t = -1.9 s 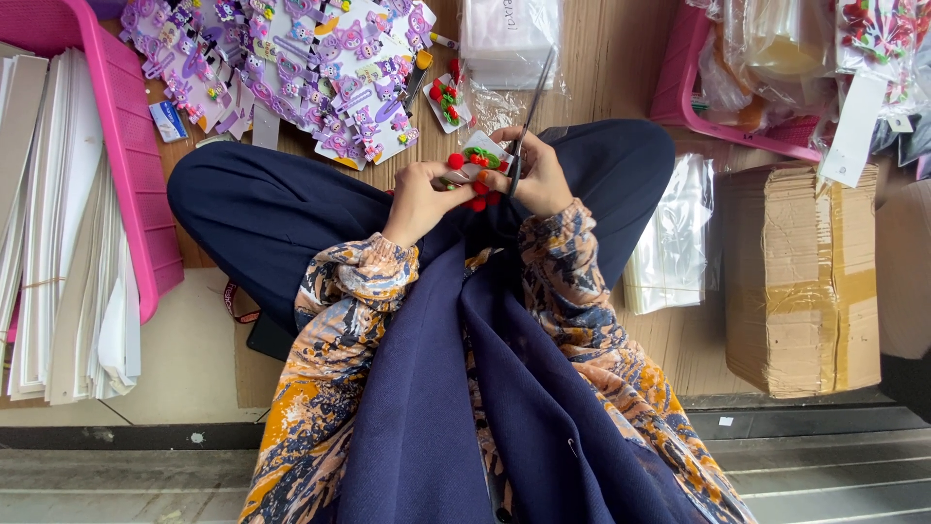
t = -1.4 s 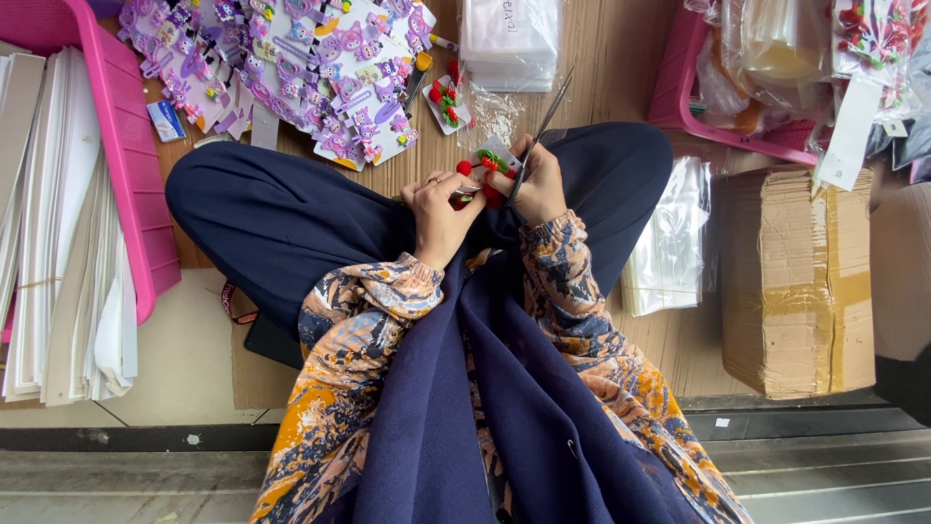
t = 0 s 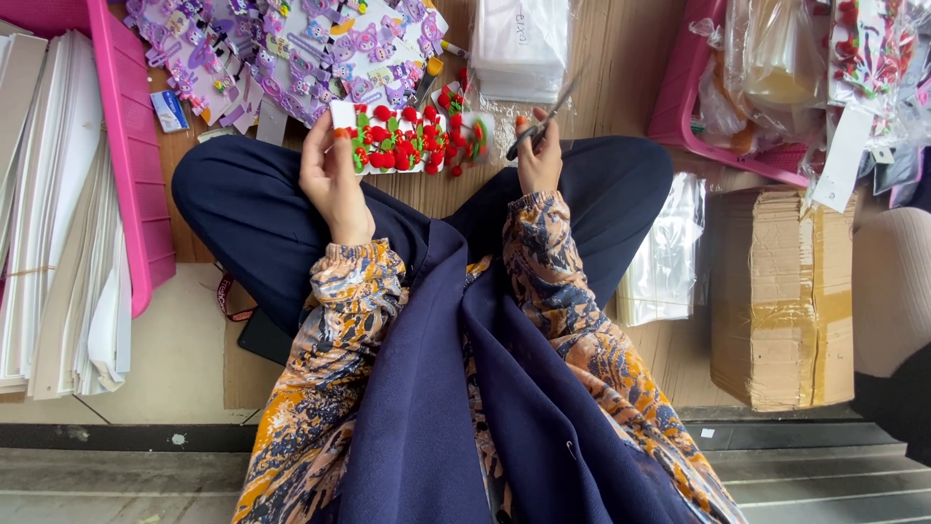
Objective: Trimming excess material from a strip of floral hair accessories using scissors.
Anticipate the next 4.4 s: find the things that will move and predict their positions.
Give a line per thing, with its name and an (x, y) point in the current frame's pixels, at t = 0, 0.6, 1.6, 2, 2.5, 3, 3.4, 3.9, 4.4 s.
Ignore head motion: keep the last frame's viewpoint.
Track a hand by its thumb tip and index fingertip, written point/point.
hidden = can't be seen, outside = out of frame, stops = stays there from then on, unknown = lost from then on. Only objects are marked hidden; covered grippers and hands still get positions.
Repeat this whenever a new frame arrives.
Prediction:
black-handled metal scissors: (545, 122) (575, 137) (573, 155) (596, 146) (537, 162) (642, 152) (595, 177) (531, 160) (547, 133)
white card strip of red floral hair clips: (404, 138) (459, 145) (475, 154) (489, 146) (472, 160) (508, 154) (475, 154) (451, 192) (437, 162)
left hand: (341, 134)/(327, 115) (377, 148)/(376, 123) (403, 135)/(421, 124) (463, 191)/(413, 102) (466, 207)/(440, 120) (455, 178)/(450, 143) (421, 148)/(417, 137) (420, 156)/(421, 186) (446, 169)/(446, 173)
right hand: (518, 118)/(534, 107) (550, 124)/(547, 130) (535, 156)/(541, 151) (561, 140)/(569, 139) (506, 166)/(511, 162) (591, 142)/(612, 141) (536, 162)/(561, 164) (494, 175)/(504, 170) (496, 151)/(511, 134)

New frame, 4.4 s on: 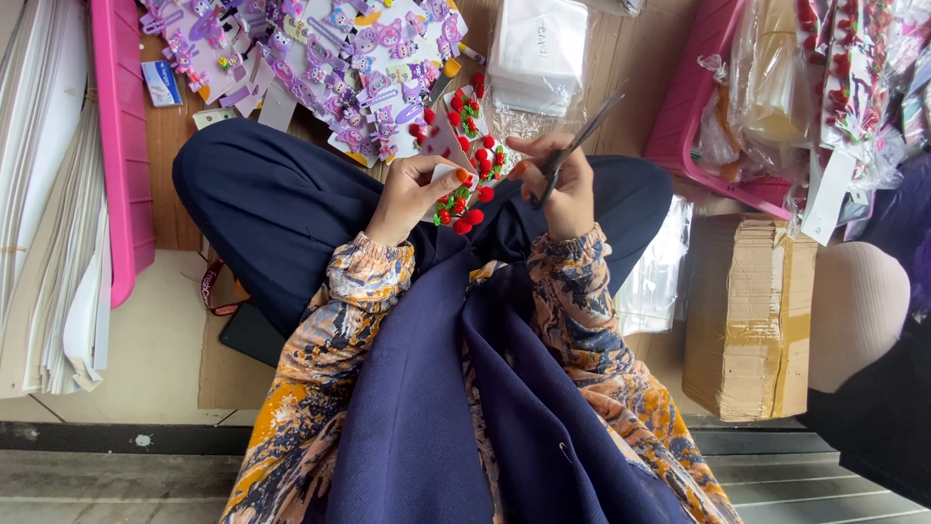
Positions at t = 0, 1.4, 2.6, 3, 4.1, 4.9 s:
black-handled metal scissors: (570, 148) (484, 154) (457, 160) (451, 149) (539, 152) (559, 138)
white card strip of red floral hair clips: (458, 167) (455, 182) (442, 184) (442, 185) (495, 179) (489, 187)
small card piece with red floral clips: hidden hidden hidden hidden (397, 124) (462, 122)
left hand: (467, 175)/(466, 179) (461, 155)/(449, 163) (443, 151)/(437, 167) (448, 156)/(443, 164) (373, 112)/(375, 113) (506, 212)/(505, 173)
right hand: (518, 161)/(534, 146) (464, 169)/(486, 159) (458, 188)/(464, 165) (455, 200)/(463, 160) (501, 156)/(528, 157) (521, 142)/(532, 143)

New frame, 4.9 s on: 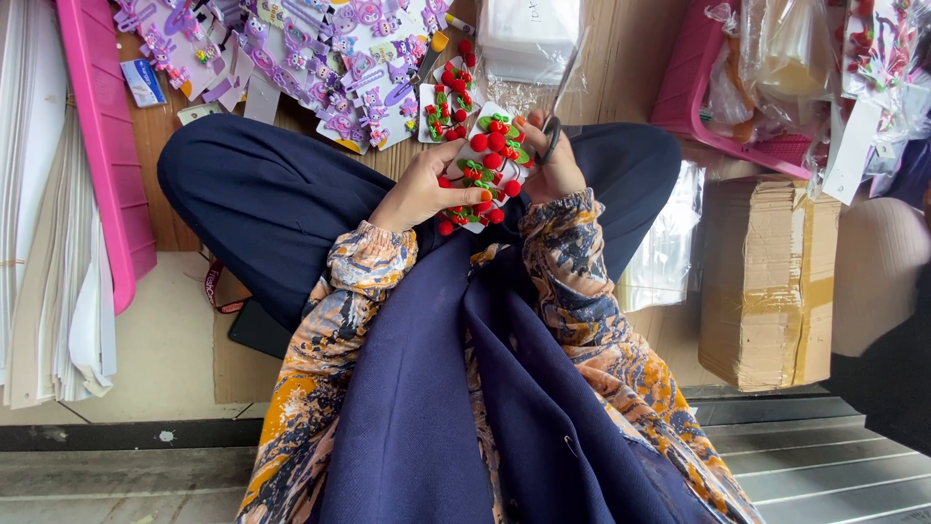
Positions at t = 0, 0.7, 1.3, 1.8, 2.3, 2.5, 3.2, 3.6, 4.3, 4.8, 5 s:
black-handled metal scissors: (554, 111) (550, 125) (545, 105) (548, 108) (513, 137) (489, 135) (525, 112) (580, 105) (531, 198) (522, 195) (520, 195)
white card strip of red floral hair clips: (483, 169) (462, 137) (464, 163) (467, 188) (463, 191) (463, 183) (470, 191) (450, 156) (451, 139) (470, 153) (473, 157)
left hand: (501, 194)/(497, 153) (462, 155)/(438, 124) (488, 165)/(467, 136) (473, 153)/(474, 156) (475, 159)/(474, 154) (473, 152)/(471, 147) (477, 165)/(475, 154) (455, 139)/(423, 100) (444, 119)/(421, 71) (473, 148)/(461, 88) (481, 152)/(472, 91)
right hand: (514, 118)/(526, 118) (515, 125)/(526, 137) (502, 130)/(527, 126) (512, 128)/(532, 126) (479, 174)/(510, 149) (487, 170)/(496, 138) (477, 155)/(504, 129) (561, 110)/(578, 68) (534, 232)/(518, 225) (530, 225)/(506, 226) (527, 224)/(505, 225)

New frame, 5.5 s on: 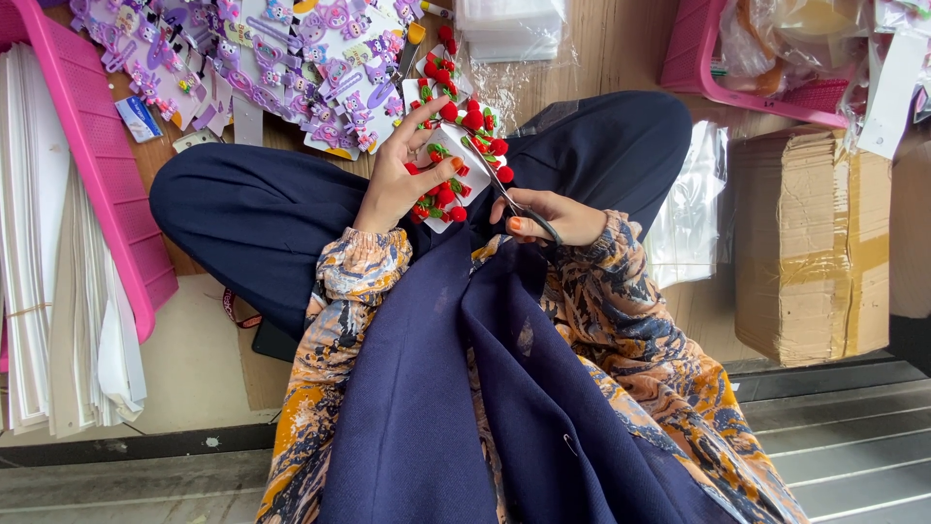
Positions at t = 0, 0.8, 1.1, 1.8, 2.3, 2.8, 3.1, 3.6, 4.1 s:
left hand: (460, 161)/(445, 99) (461, 164)/(446, 101) (459, 163)/(443, 100) (460, 165)/(441, 100) (460, 165)/(443, 101) (465, 173)/(454, 105) (465, 173)/(452, 105) (466, 177)/(458, 107) (472, 181)/(466, 111)
right hand: (512, 226)/(493, 225) (509, 221)/(493, 224) (508, 222)/(494, 223) (507, 223)/(498, 227) (503, 223)/(496, 228) (498, 229)/(503, 234) (500, 226)/(503, 232) (496, 223)/(503, 232) (493, 223)/(499, 231)

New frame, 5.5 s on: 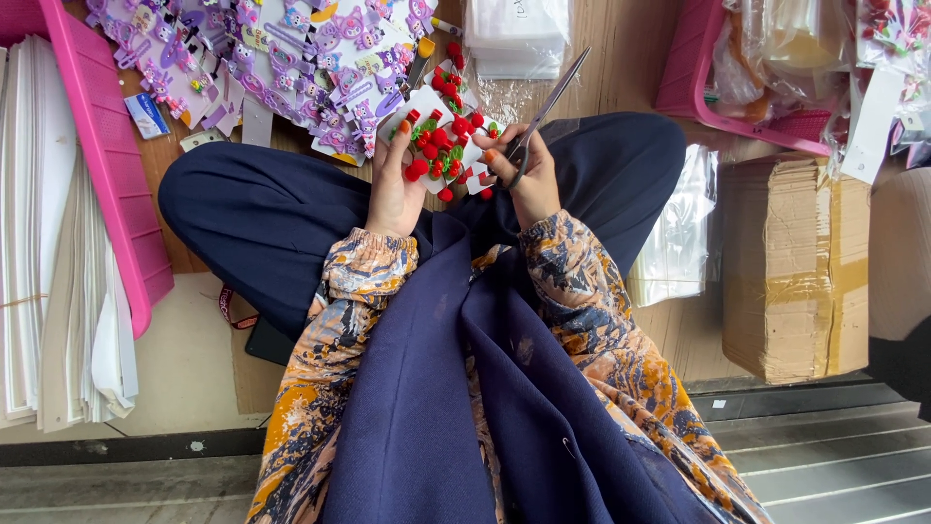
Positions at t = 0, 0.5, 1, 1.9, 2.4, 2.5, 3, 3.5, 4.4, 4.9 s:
black-handled metal scissors: (534, 124) (555, 117) (513, 109) (524, 111) (532, 114) (526, 119) (507, 112) (529, 109) (501, 138) (515, 118)
white card strip of red floral hair clips: (435, 143) (463, 147) (455, 172) (469, 155) (455, 148) (453, 148) (456, 177) (457, 157) (440, 157) (448, 159)
left hand: (404, 123)/(408, 111) (432, 138)/(434, 119) (434, 117)/(450, 146) (478, 168)/(459, 138) (466, 158)/(417, 115) (466, 161)/(416, 112) (418, 148)/(450, 129) (435, 153)/(431, 122) (439, 136)/(419, 124) (434, 145)/(429, 135)
right hand: (487, 148)/(502, 138) (505, 130)/(527, 119) (466, 136)/(483, 123) (485, 125)/(499, 115) (487, 134)/(510, 115) (485, 135)/(505, 123) (459, 145)/(477, 128) (478, 133)/(504, 119) (445, 164)/(478, 151) (478, 129)/(494, 121)

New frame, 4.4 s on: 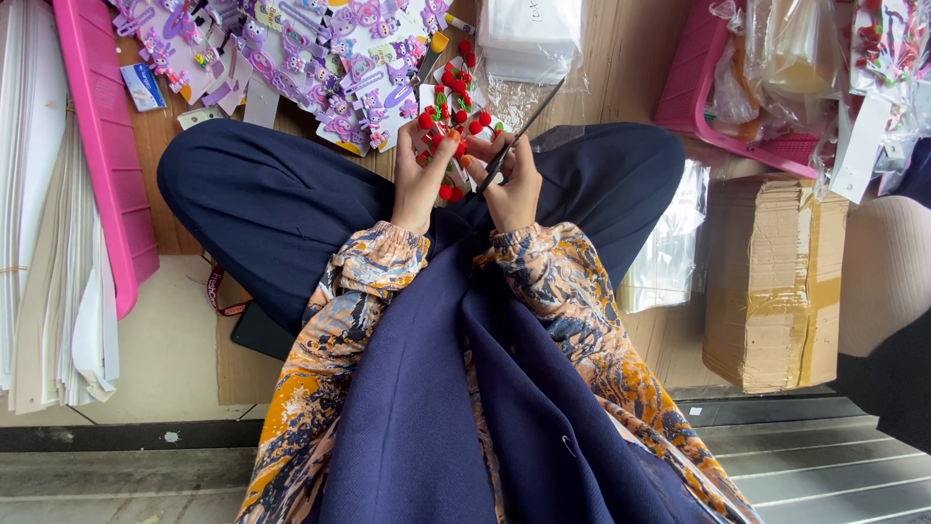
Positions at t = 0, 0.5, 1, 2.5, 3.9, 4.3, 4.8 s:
black-handled metal scissors: (515, 138) (528, 120) (507, 157) (489, 202) (488, 193) stops
white card strip of red floral hair clips: (451, 153) (457, 156) (459, 152) (465, 142) (473, 149) stops
right hand: (457, 159)/(491, 149) (490, 128)/(505, 122) (477, 188)/(487, 177) (487, 239)/(479, 233) (488, 222)/(475, 227) stops

